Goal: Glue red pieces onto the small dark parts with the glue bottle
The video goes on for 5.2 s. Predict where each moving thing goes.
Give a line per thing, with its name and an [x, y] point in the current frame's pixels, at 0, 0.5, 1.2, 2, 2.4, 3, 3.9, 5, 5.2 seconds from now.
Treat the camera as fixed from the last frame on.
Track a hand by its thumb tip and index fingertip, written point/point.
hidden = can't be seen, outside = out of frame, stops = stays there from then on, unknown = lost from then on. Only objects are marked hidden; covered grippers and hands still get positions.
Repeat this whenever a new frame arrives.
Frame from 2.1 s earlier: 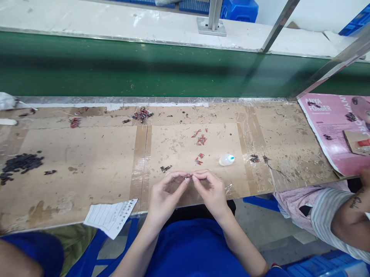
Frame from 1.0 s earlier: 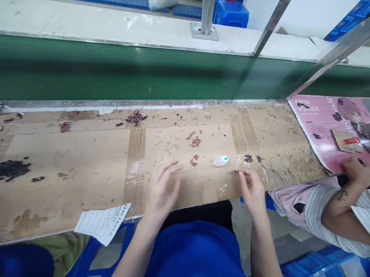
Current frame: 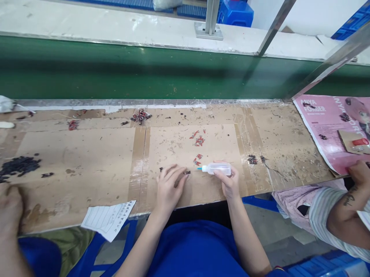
glue bottle with blue tip: [216, 169] [208, 167] [210, 167] [210, 167] [230, 156] [225, 157] stops
tiny red piece: hidden hidden hidden hidden hidden hidden [193, 168] [190, 175] [190, 175]
left hand: [186, 174]/[188, 170] [185, 174]/[187, 170] [185, 173]/[186, 171] [184, 173]/[186, 171] [187, 168]/[189, 168] [194, 160]/[196, 162] [186, 171]/[188, 169] [189, 177]/[190, 175] [188, 177]/[190, 175]
right hand: [213, 169]/[213, 165] [204, 166]/[203, 167] [205, 165]/[205, 167] [207, 165]/[206, 167] [223, 160]/[231, 158] [214, 174]/[213, 170] [194, 168]/[191, 166] [191, 177]/[191, 172] [191, 177]/[191, 170]

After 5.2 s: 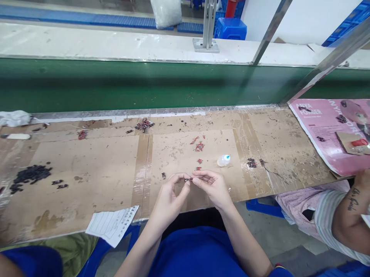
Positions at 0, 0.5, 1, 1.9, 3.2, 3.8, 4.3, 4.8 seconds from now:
glue bottle with blue tip: [223, 161] [223, 161] [225, 159] [204, 168] [202, 168] [226, 163] [229, 163] [229, 161]
small dark part: [189, 180] [243, 167] hidden hidden hidden hidden hidden hidden
small dark part: [164, 175] [164, 175] [168, 174] [186, 168] stops
tiny red piece: [191, 179] [243, 167] hidden hidden hidden hidden hidden hidden
left hand: [189, 181]/[191, 180] [193, 176]/[194, 168] [164, 176]/[166, 176] [183, 170]/[185, 169] [183, 171]/[185, 169] [182, 171]/[185, 168] [196, 168]/[201, 169] [178, 167]/[183, 168]
right hand: [191, 181]/[192, 174] [243, 168]/[242, 166] [223, 164]/[228, 159] [200, 165]/[200, 166] [199, 166]/[199, 167] [221, 164]/[225, 162] [221, 168]/[241, 158] [197, 168]/[193, 168]

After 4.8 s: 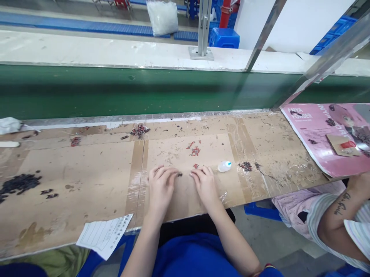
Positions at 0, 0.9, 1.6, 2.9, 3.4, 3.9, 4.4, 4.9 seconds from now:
small dark part: [179, 175] [186, 179] [188, 181] [190, 183] [252, 167] hidden hidden hidden
tiny red piece: [190, 174] [188, 176] [188, 180] [191, 182] [252, 167] hidden hidden hidden
left hand: [174, 172]/[178, 173] [186, 183]/[186, 180] [188, 184]/[188, 181] [189, 188]/[190, 183] [111, 178]/[109, 174] [88, 174]/[91, 174] [166, 181]/[173, 179] [175, 185]/[177, 183]
right hand: [192, 172]/[189, 173] [190, 176]/[188, 175] [188, 180]/[188, 178] [191, 184]/[193, 177] [249, 168]/[251, 166] [227, 173]/[236, 158] [219, 171]/[223, 165] [221, 173]/[221, 170]

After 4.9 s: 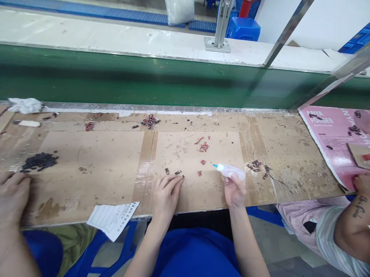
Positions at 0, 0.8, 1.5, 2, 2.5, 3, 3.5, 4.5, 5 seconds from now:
glue bottle with blue tip: [230, 172] [206, 178] [207, 178] [206, 178] [231, 167] [227, 165] stops
small dark part: [183, 177] [186, 181] [186, 181] [187, 180] [187, 180] [186, 181] [186, 181] [190, 181] [189, 182]
tiny red piece: hidden hidden hidden hidden hidden hidden [199, 169] [192, 180] [190, 181]
left hand: [181, 180]/[183, 178] [184, 182]/[182, 178] [183, 181]/[182, 179] [183, 181]/[182, 179] [186, 181]/[187, 178] [198, 173]/[199, 174] [184, 171]/[187, 170] [189, 184]/[191, 182] [190, 185]/[190, 184]
right hand: [230, 173]/[229, 170] [201, 178]/[202, 180] [202, 177]/[202, 179] [202, 176]/[203, 180] [224, 172]/[234, 171] [222, 177]/[240, 170] [202, 171]/[198, 170] [192, 180]/[190, 180] [192, 182]/[189, 182]

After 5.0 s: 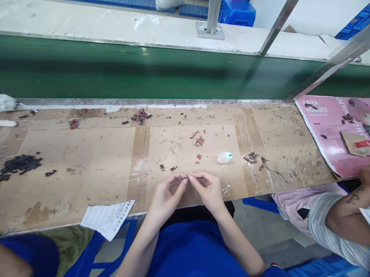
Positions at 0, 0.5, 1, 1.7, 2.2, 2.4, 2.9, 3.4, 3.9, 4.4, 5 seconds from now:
glue bottle with blue tip: [225, 158] [225, 158] [225, 158] [222, 169] [208, 171] [207, 170] [206, 171] [206, 170] [207, 171] [228, 163] [223, 156]
small dark part: [186, 177] [195, 177] [244, 160] stops
small dark part: [173, 168] [173, 168] [175, 167] [185, 174] stops
tiny red piece: [187, 176] [196, 177] [245, 160] hidden hidden hidden hidden hidden hidden hidden hidden
left hand: [187, 180]/[188, 178] [196, 180]/[198, 180] [172, 167]/[178, 166] [184, 176]/[185, 174] [183, 178]/[183, 173] [183, 178]/[183, 173] [183, 178]/[183, 174] [183, 178]/[183, 174] [183, 177]/[184, 174] [185, 173]/[186, 170] [191, 162]/[193, 164]
right hand: [189, 177]/[186, 177] [199, 179]/[195, 176] [247, 162]/[247, 158] [217, 169]/[216, 164] [202, 170]/[202, 172] [201, 171]/[200, 173] [201, 170]/[200, 172] [201, 171]/[200, 173] [202, 169]/[201, 173] [222, 165]/[232, 164] [214, 158]/[225, 151]

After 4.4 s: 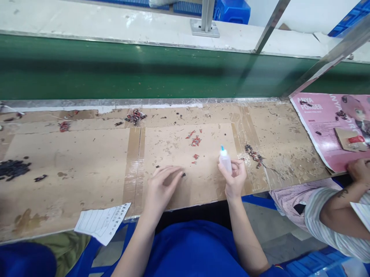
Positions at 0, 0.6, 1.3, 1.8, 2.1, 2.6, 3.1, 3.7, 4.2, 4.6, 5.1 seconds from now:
glue bottle with blue tip: [225, 162] [220, 155] stops
small dark part: [183, 175] [183, 175] [183, 174] [186, 175] [187, 176] [189, 176] [189, 178] [187, 180] [190, 177] [188, 180] [231, 167]
tiny red piece: hidden hidden [189, 170] [187, 174] [188, 176] [190, 176] [190, 177] [188, 179] [192, 177] [189, 180] [232, 167]
left hand: [182, 173]/[183, 170] [188, 162]/[190, 164] [181, 174]/[182, 171] [183, 176]/[184, 175] [184, 177]/[185, 176] [186, 179]/[186, 177] [186, 180]/[188, 179] [188, 182]/[190, 179] [189, 180]/[192, 177] [187, 182]/[191, 179] [185, 175]/[181, 165]
right hand: [219, 164]/[229, 163] [211, 157]/[222, 150] [191, 171]/[187, 172] [187, 173]/[186, 176] [187, 175]/[188, 177] [190, 174]/[192, 178] [189, 177]/[191, 180] [190, 181]/[191, 180] [193, 176]/[190, 179] [191, 179]/[189, 182] [234, 167]/[232, 168]

